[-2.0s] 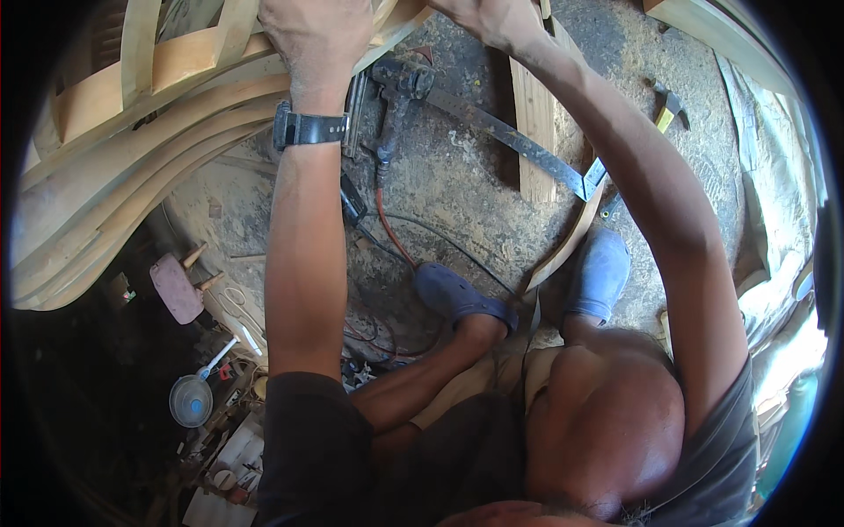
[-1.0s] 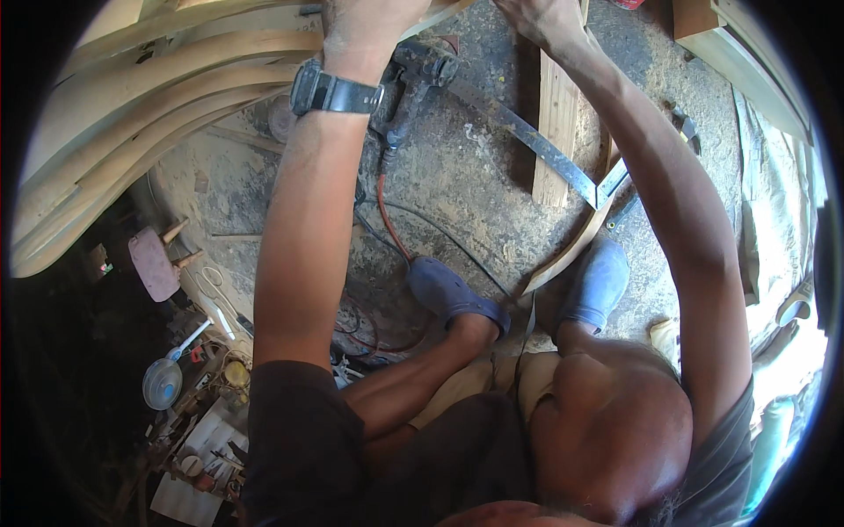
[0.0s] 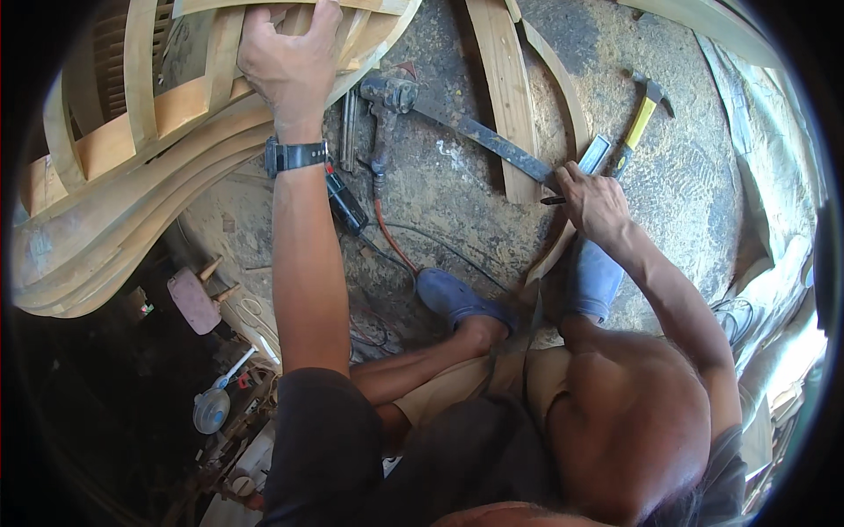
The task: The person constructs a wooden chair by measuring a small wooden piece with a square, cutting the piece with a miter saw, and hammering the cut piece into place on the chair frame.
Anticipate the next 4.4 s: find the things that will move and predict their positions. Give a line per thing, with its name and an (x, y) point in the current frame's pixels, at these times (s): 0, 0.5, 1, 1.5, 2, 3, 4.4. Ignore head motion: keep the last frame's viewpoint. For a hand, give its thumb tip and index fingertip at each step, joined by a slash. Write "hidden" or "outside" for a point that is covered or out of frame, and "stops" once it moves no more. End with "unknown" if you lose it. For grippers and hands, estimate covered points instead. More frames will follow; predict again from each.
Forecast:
metal try square: (504, 149) (509, 93) (463, 48) (360, 29) (368, 23) (378, 25) (372, 30)
black marker pen: (555, 200) (619, 139) (524, 95) (375, 55) (392, 46) (399, 49) (395, 39)
left hand: outside/(285, 3) outside/(280, 1) outside/(281, 4) outside/(284, 7) outside outside (388, 13)/(351, 4)
right hand: (566, 198)/(566, 178) (591, 137)/(615, 121) (528, 84)/(540, 66) (405, 31)/(397, 9) (414, 39)/outside (419, 40)/outside (388, 43)/(361, 6)

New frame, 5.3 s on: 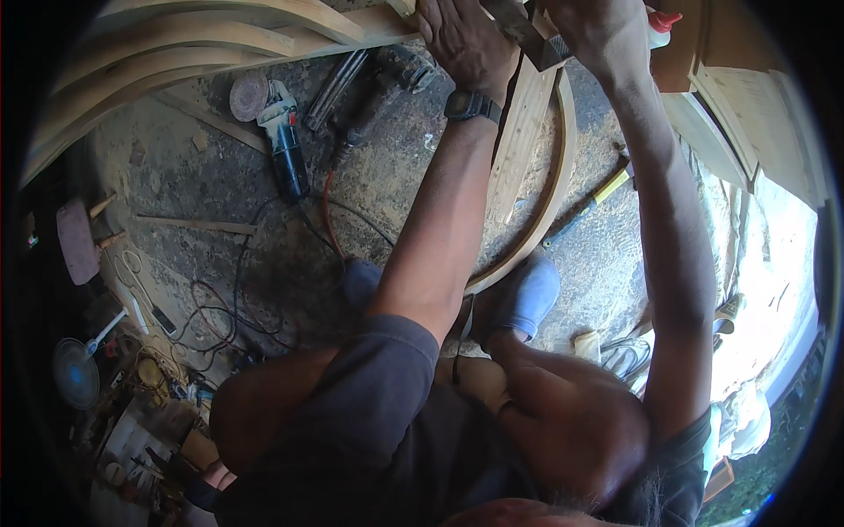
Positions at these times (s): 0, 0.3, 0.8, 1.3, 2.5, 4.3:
metal try square: (522, 30) (518, 31) (523, 37) (525, 34) (522, 31) (582, 36)
left hand: outside outside (500, 14)/outside (497, 12)/outside (516, 7)/outside (506, 7)/outside
right hand: outside outside outside outside outside (482, 40)/(482, 0)

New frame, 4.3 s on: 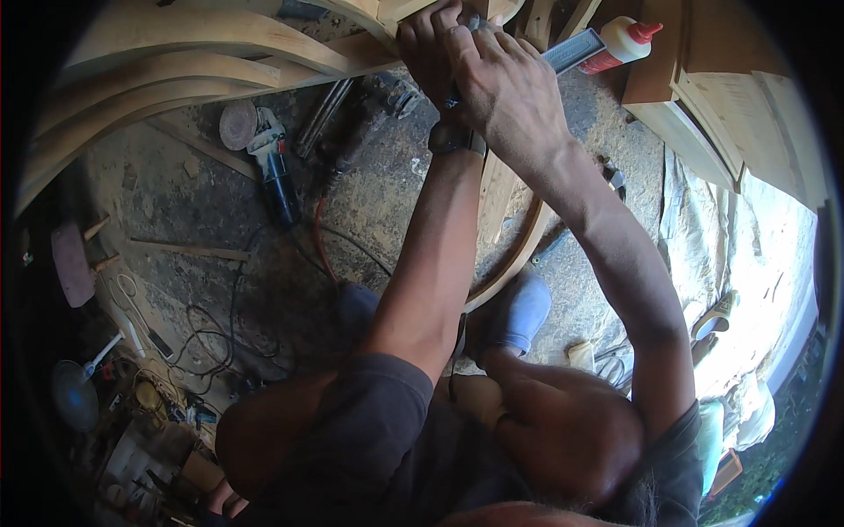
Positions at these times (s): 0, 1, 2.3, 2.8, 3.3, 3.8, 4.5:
metal try square: (564, 55) (479, 96) (442, 210) (442, 210) hidden hidden hidden
black marker pen: (455, 95) hidden (238, 370) (191, 461) (183, 390) (220, 420) hidden
short wooden slat: hidden outside (176, 242) (140, 289) (201, 410) (259, 429) (317, 424)
blue miter saw with red handle: hidden hidden hidden (271, 460) (271, 460) (271, 460) (288, 424)
left hand: (490, 30)/(458, 4) (471, 54)/(468, 25) (231, 295)/(231, 245) (194, 342)/(182, 288) (201, 403)/(194, 392) (279, 439)/(293, 425) (341, 431)/(336, 434)
right hand: (466, 66)/(466, 26) outside (225, 422)/(150, 279) (175, 430)/(155, 406) (199, 397)/(187, 394) (236, 430)/(230, 420) (278, 382)/(268, 376)

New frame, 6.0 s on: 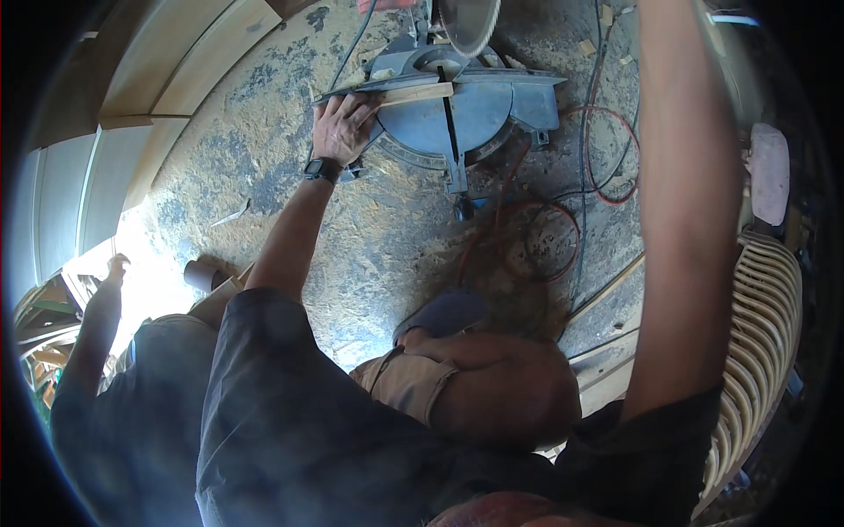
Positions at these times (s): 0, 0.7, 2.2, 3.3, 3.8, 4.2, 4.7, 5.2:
black marker pen: hidden (675, 57) hidden hidden hidden hidden (661, 142) (660, 143)
short wooden slat: (402, 95) (414, 94) (410, 91) (417, 88) (419, 87) (418, 91) (422, 90) (423, 87)
blue miter saw with red handle: hidden (496, 90) hidden (458, 98) (460, 93) (475, 98) (505, 110) (506, 114)
left hand: (379, 112)/(390, 97) (390, 105)/(393, 91) (392, 106)/(403, 88) (395, 103)/(406, 86) (404, 101)/(412, 87) stops

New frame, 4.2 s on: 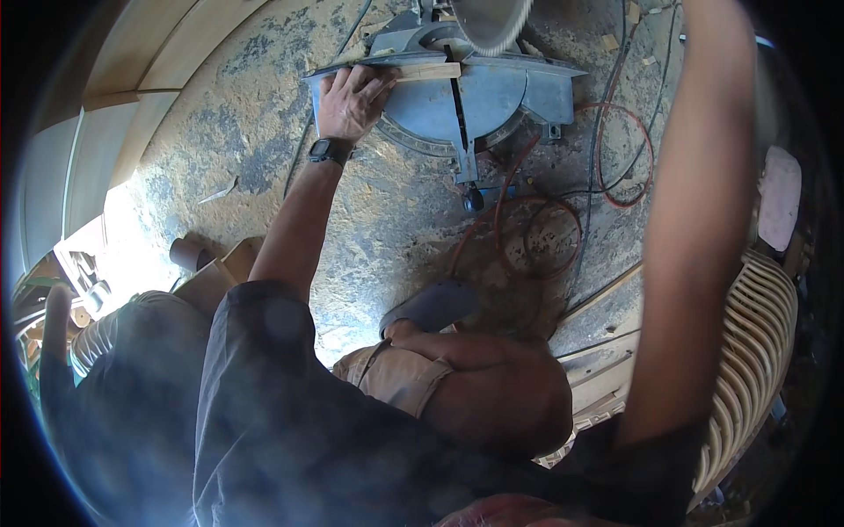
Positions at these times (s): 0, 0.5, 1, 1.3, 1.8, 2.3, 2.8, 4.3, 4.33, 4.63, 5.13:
black marker pen: hidden (677, 149) (676, 149) (674, 152) (673, 145) (671, 137) (678, 131) hidden hidden (683, 107) (671, 149)
short wooden slat: (409, 72) (414, 71) (415, 68) (413, 68) (410, 66) (404, 67) (391, 68) (391, 68) (391, 68) (391, 68) (412, 66)
blue miter saw with red handle: (470, 82) (502, 97) (503, 102) (503, 104) (501, 101) (500, 106) (498, 113) (490, 100) (488, 100) (501, 113) (499, 105)
left hand: (388, 87)/(397, 73) (392, 82)/(395, 70) (393, 82)/(396, 67) (392, 83)/(395, 68) (394, 81)/(390, 69) (394, 80)/(389, 64) (428, 151)/(428, 155) (403, 143)/(457, 142) (402, 143)/(456, 141) (433, 150)/(448, 168) (400, 79)/(399, 67)

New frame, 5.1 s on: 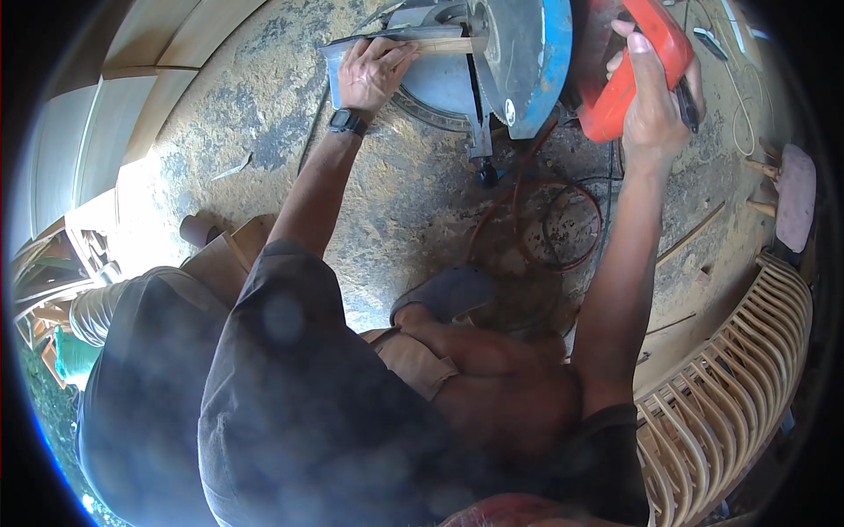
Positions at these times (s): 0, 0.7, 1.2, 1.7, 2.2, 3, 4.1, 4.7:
black marker pen: (686, 103) (705, 77) (693, 88) (690, 101) (697, 86) (692, 96) (683, 114) (660, 142)
right hand: (637, 40)/(633, 25) (648, 17)/outside (641, 33)/(645, 24) (638, 41)/(644, 33) (644, 30)/(646, 22) (641, 39)/(645, 31) (634, 55)/(640, 47) (621, 84)/(635, 70)

